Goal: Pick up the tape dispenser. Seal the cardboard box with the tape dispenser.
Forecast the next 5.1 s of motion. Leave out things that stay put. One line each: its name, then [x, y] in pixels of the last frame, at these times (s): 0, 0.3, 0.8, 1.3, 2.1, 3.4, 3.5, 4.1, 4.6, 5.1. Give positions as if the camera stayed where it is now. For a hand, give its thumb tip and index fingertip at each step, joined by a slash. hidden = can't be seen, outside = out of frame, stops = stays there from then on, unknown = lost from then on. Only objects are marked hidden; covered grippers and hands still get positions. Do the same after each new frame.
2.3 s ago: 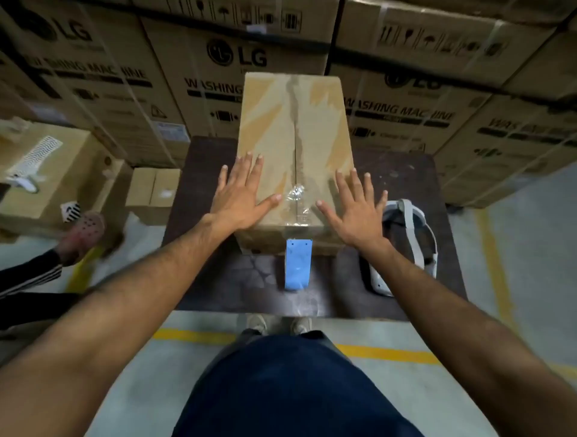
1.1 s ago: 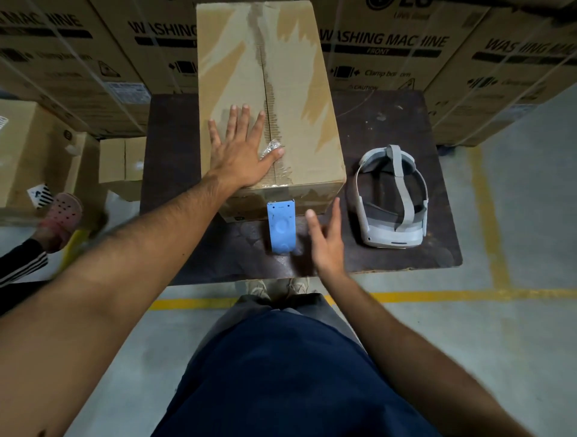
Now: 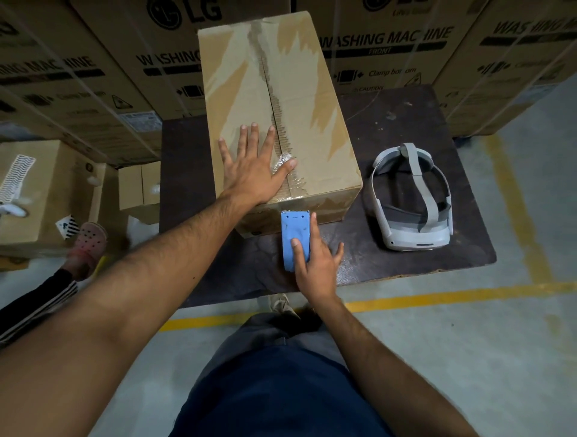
blue tape dispenser with clear tape roll: [296, 241] [300, 243] [302, 244] [302, 246] [305, 253] [302, 253] [302, 252] [307, 241] [321, 148] [307, 151]
left hand: [292, 157]/[268, 127] [292, 158]/[268, 127] [293, 158]/[269, 127] [292, 157]/[268, 126] [292, 158]/[271, 127] [292, 156]/[269, 126] [291, 157]/[269, 126] [281, 148]/[262, 118] [300, 196]/[271, 143] [301, 198]/[257, 138]
right hand: [298, 238]/[318, 214] [307, 236]/[317, 216] [308, 235]/[316, 216] [309, 235]/[317, 216] [309, 241]/[315, 227] [310, 240]/[318, 214] [311, 240]/[319, 214] [318, 229]/[326, 198] [336, 136]/[351, 99] [321, 139]/[333, 104]

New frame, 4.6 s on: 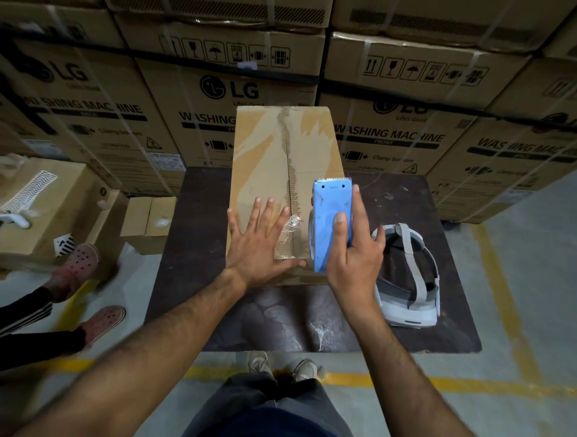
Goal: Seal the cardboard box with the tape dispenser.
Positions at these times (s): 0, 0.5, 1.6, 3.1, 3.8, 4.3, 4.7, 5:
blue tape dispenser with clear tape roll: [330, 224] [317, 224] [286, 183] [307, 187] [301, 191] [302, 188] stops
left hand: [304, 258]/[284, 207] [304, 260]/[273, 201] [278, 186]/[271, 135] [305, 163]/[290, 132] [295, 162]/[294, 144] [304, 189]/[283, 183] [312, 189]/[297, 218] [317, 188]/[297, 217]
right hand: [344, 217]/[359, 189] [330, 215]/[344, 189] [296, 170]/[299, 148] [312, 164]/[308, 156] [305, 166]/[302, 149] [308, 161]/[302, 152] [306, 160]/[301, 150] [307, 156]/[303, 149]

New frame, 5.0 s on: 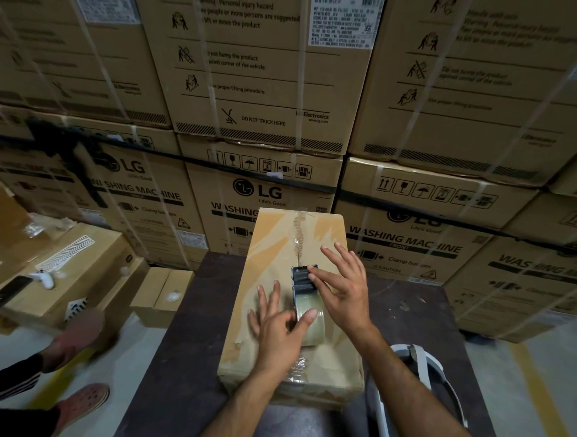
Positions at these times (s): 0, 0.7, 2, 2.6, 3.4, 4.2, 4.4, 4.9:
blue tape dispenser with clear tape roll: [307, 305] [306, 307] [302, 307] [302, 308] [295, 300] stops
left hand: [320, 309]/[296, 337] [317, 320]/[295, 341] [312, 339]/[295, 333] [311, 341]/[293, 332] [307, 334]/[291, 318] [296, 252]/[296, 254] [295, 252]/[297, 253] [298, 251]/[301, 251]
right hand: [313, 273]/[310, 266] [314, 272]/[312, 265] [313, 264]/[311, 261] [311, 259]/[309, 258] [308, 253]/[307, 249] [306, 248]/[305, 240] [305, 249]/[302, 241] [307, 258]/[301, 249]

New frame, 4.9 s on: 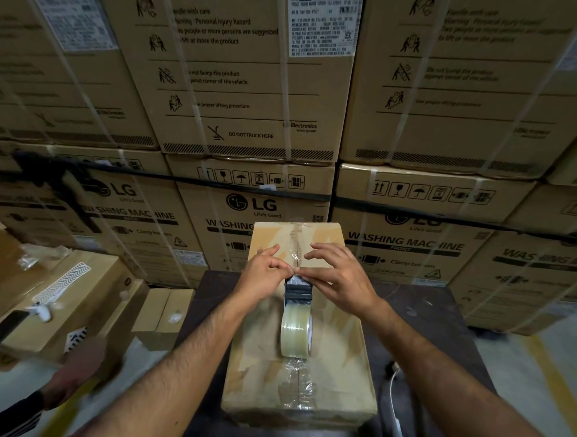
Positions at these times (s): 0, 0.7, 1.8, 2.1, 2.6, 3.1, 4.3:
blue tape dispenser with clear tape roll: [297, 317] [297, 317] [299, 310] [300, 309] [300, 311] [293, 302] [306, 321]
left hand: [296, 268]/[298, 269] [301, 269]/[301, 269] [292, 266]/[298, 268] [293, 271]/[299, 273] [294, 273]/[294, 275] [288, 271]/[290, 273] [294, 339]/[296, 313]
right hand: [305, 275]/[298, 266] [304, 272]/[297, 266] [297, 270]/[300, 268] [302, 269]/[304, 268] [314, 272]/[305, 268] [273, 318]/[300, 272] [319, 336]/[331, 288]

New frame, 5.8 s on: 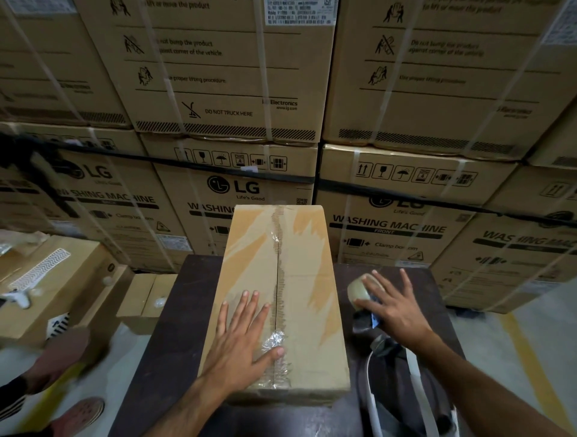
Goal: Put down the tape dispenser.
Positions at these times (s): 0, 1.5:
blue tape dispenser with clear tape roll: [364, 305] [352, 341]
right hand: [380, 335]/[360, 304] [343, 328]/[339, 294]

